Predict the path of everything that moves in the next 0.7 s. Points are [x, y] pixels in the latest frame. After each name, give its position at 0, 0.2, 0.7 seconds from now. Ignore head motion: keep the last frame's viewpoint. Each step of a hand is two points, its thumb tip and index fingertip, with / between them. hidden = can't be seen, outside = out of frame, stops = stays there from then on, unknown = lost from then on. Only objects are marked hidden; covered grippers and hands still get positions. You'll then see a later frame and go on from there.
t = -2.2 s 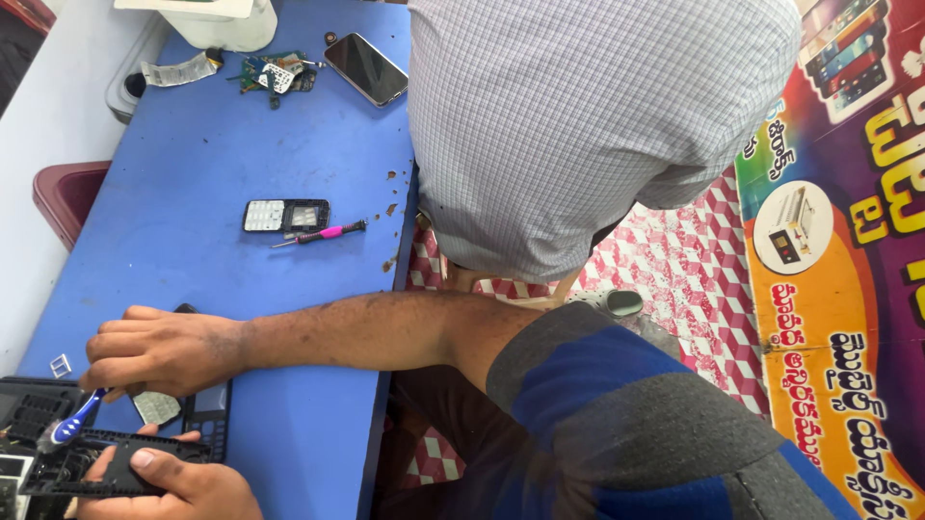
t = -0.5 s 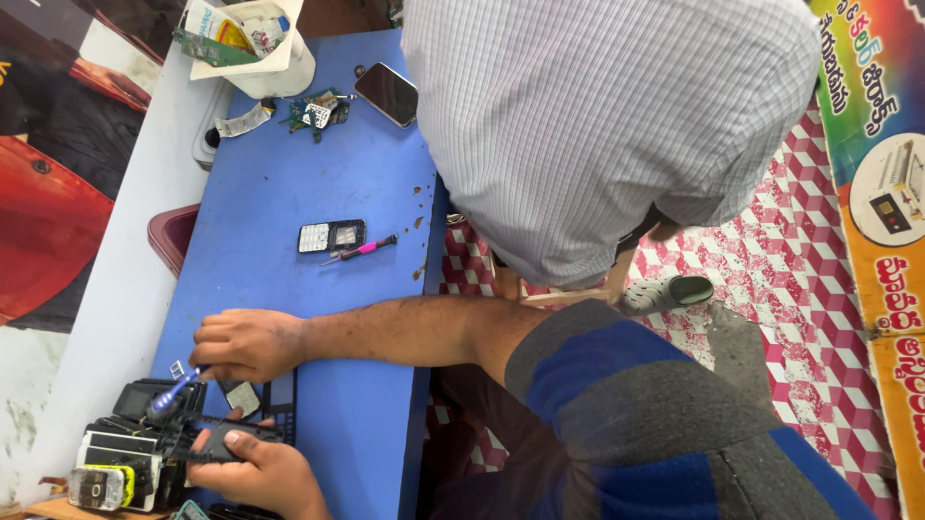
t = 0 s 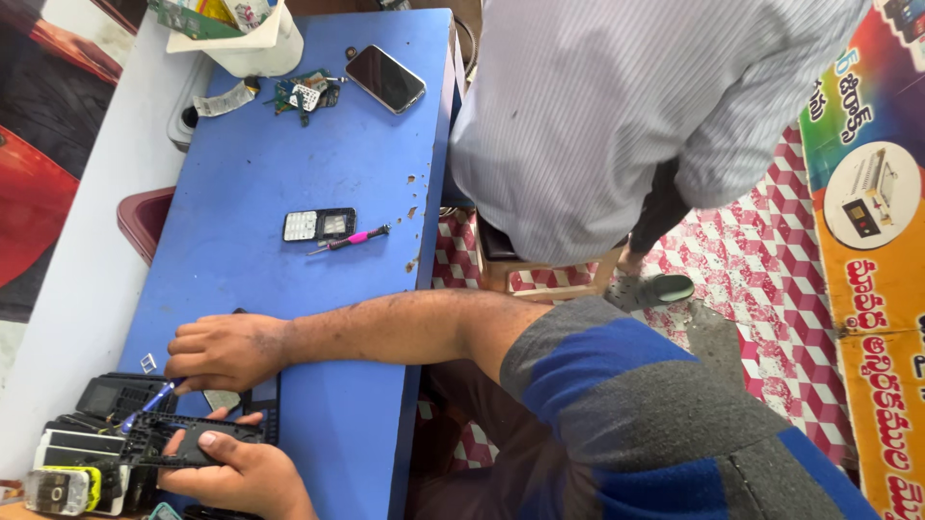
blue toothbrush: [165, 391] [156, 379] [175, 420]

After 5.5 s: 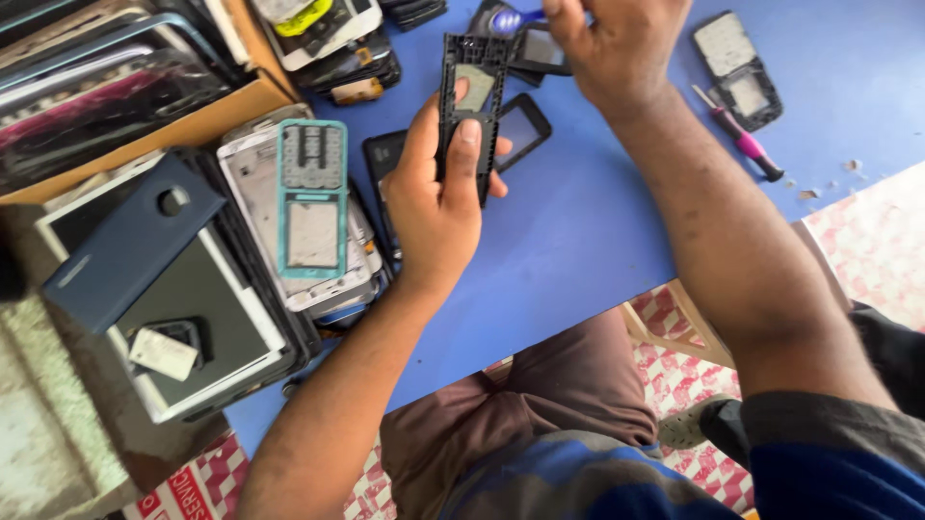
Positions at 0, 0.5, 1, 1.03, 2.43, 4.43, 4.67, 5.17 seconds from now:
black phone housing frame: [468, 113] [476, 109] [479, 105] [480, 102] [477, 102] [444, 85] [450, 80] [452, 80]
blue toothbrush: [541, 16] [522, 34] [557, 13] [548, 37] hidden [552, 39] [517, 69] [533, 42]
left hand: [473, 125]/[467, 83] [479, 126]/[469, 83] [479, 126]/[468, 77] [481, 127]/[467, 76] [475, 123]/[459, 79] [423, 113]/[425, 68] [416, 108]/[425, 64] [416, 113]/[420, 62]
right hand: outside/[568, 17] [542, 16]/[564, 23] outside/[587, 15] [545, 5]/[578, 25] unknown

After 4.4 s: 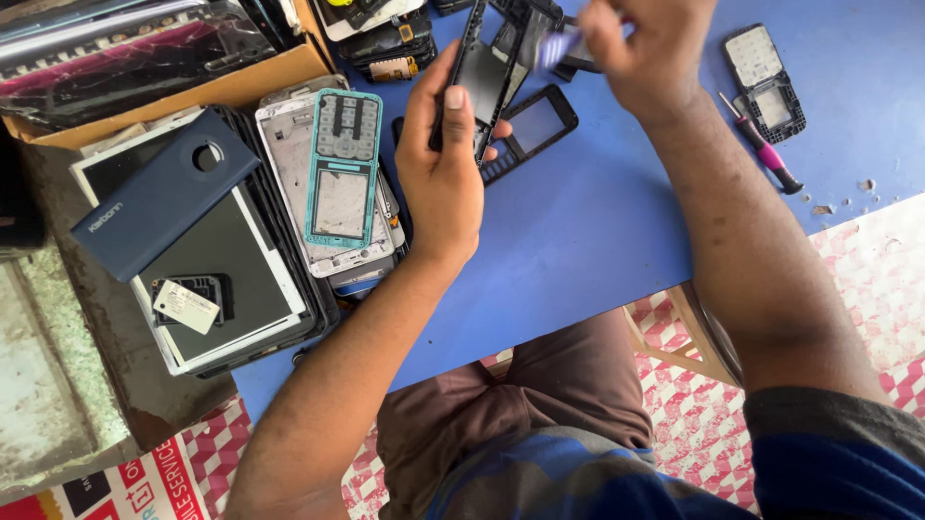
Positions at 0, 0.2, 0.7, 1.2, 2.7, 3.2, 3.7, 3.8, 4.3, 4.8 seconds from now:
black phone housing frame: [483, 69] [489, 65] [492, 64] [492, 70] [495, 83] [485, 64] [502, 63] [504, 58] [523, 84] [512, 77]
blue toothbrush: [590, 35] [551, 63] [568, 39] [585, 15] [573, 27] [551, 60] outside outside outside [567, 23]
left hand: [460, 95]/[464, 52] [454, 89]/[465, 48] [455, 93]/[462, 45] [455, 90]/[462, 45] [460, 95]/[471, 54] [452, 85]/[464, 49] [463, 85]/[476, 49] [466, 86]/[477, 46] [505, 104]/[505, 60] [495, 98]/[495, 66]
right hand: [564, 40]/[577, 27] [538, 95]/[579, 48] unknown

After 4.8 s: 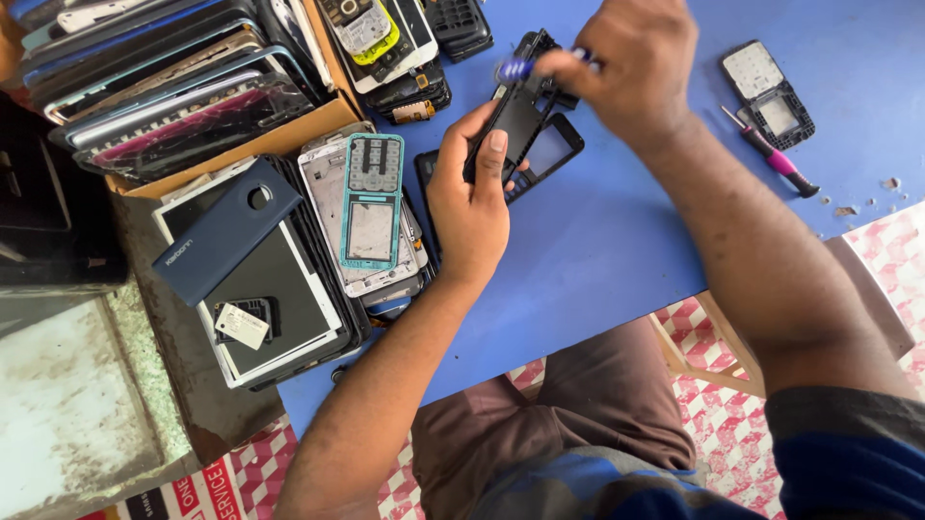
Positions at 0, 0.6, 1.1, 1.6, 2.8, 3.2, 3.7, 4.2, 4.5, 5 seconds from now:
black phone housing frame: [516, 113] [501, 108] [494, 111] [499, 114] [510, 140] [507, 148] [516, 135] [515, 132] [508, 133] [498, 125]
blue toothbrush: [564, 61] [521, 50] [525, 51] [539, 49] [584, 54] [536, 96] [554, 60] [530, 88] [526, 92] [535, 85]
left hand: [501, 131]/[501, 104] [479, 126]/[486, 94] [456, 125]/[473, 88] [451, 123]/[478, 91] [476, 161]/[486, 127] [471, 151]/[484, 128] [474, 132]/[500, 122] [479, 139]/[493, 116] [471, 137]/[484, 115] [457, 130]/[483, 106]
right hand: [544, 74]/[601, 57] [558, 49]/[554, 33] [540, 79]/[538, 60] [548, 72]/[542, 55] [559, 91]/[591, 50] [542, 105]/[573, 70] [536, 85]/[571, 57] [536, 99]/[564, 71] [531, 109]/[562, 75] [538, 109]/[564, 70]

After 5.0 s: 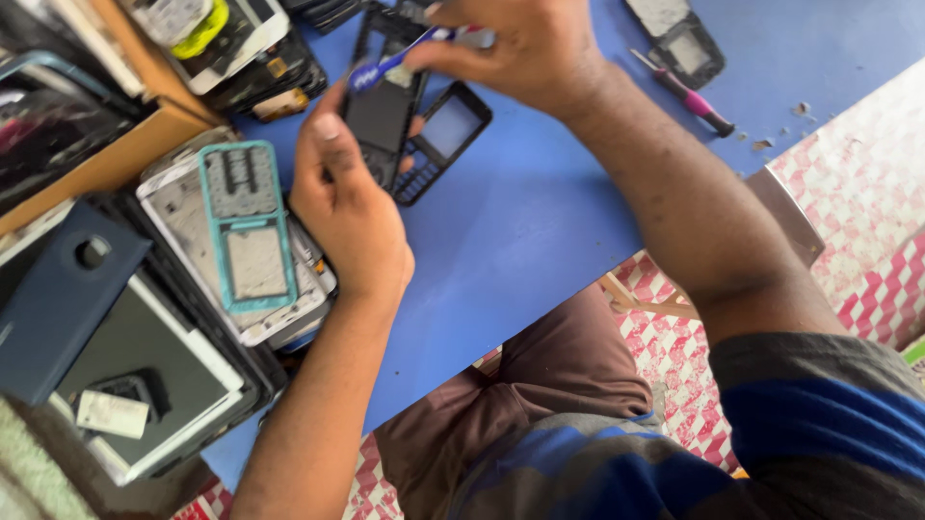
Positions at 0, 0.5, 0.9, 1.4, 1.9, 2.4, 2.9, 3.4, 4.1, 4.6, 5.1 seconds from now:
black phone housing frame: [382, 101] [382, 102] [392, 100] [406, 90] [395, 101] [366, 102] [366, 84] [383, 76] [391, 59] [400, 58] [400, 56]
blue toothbrush: [419, 45] [421, 37] [441, 49] [455, 31] [468, 15] [451, 39] [432, 66] [463, 52] [480, 42] [487, 20] [495, 31]
left hand: [329, 117]/[360, 79] [328, 115]/[359, 75] [348, 114]/[366, 71] [353, 105]/[389, 62] [351, 113]/[364, 64] [328, 115]/[376, 104] [320, 117]/[350, 83] [371, 114]/[382, 106] [399, 118]/[397, 111] [435, 112]/[426, 111] [456, 100]/[365, 38]
right hand: [428, 73]/[448, 22] [433, 71]/[448, 23] [457, 62]/[465, 26] [478, 33]/[480, 14] [480, 31]/[489, 10] [480, 57]/[496, 28] [440, 84]/[454, 44] [454, 81]/[475, 42] [464, 80]/[483, 35] [471, 58]/[487, 23] [492, 60]/[484, 31]

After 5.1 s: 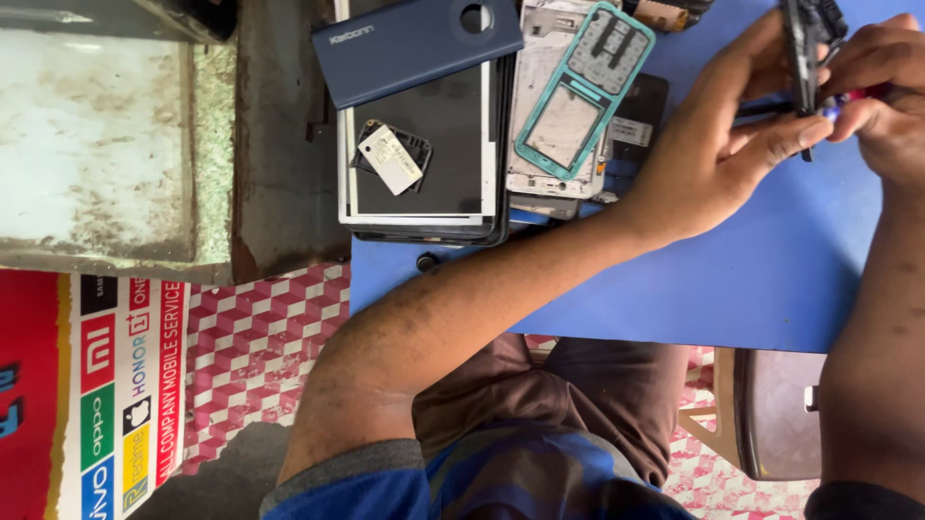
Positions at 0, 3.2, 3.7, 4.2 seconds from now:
black phone housing frame: [804, 61] [766, 79] [766, 79] [769, 66]
blue toothbrush: [847, 98] hidden [830, 46] [779, 81]
left hand: [817, 131]/[783, 25] [737, 88]/[756, 51] [751, 101]/[750, 57] [740, 91]/[747, 53]

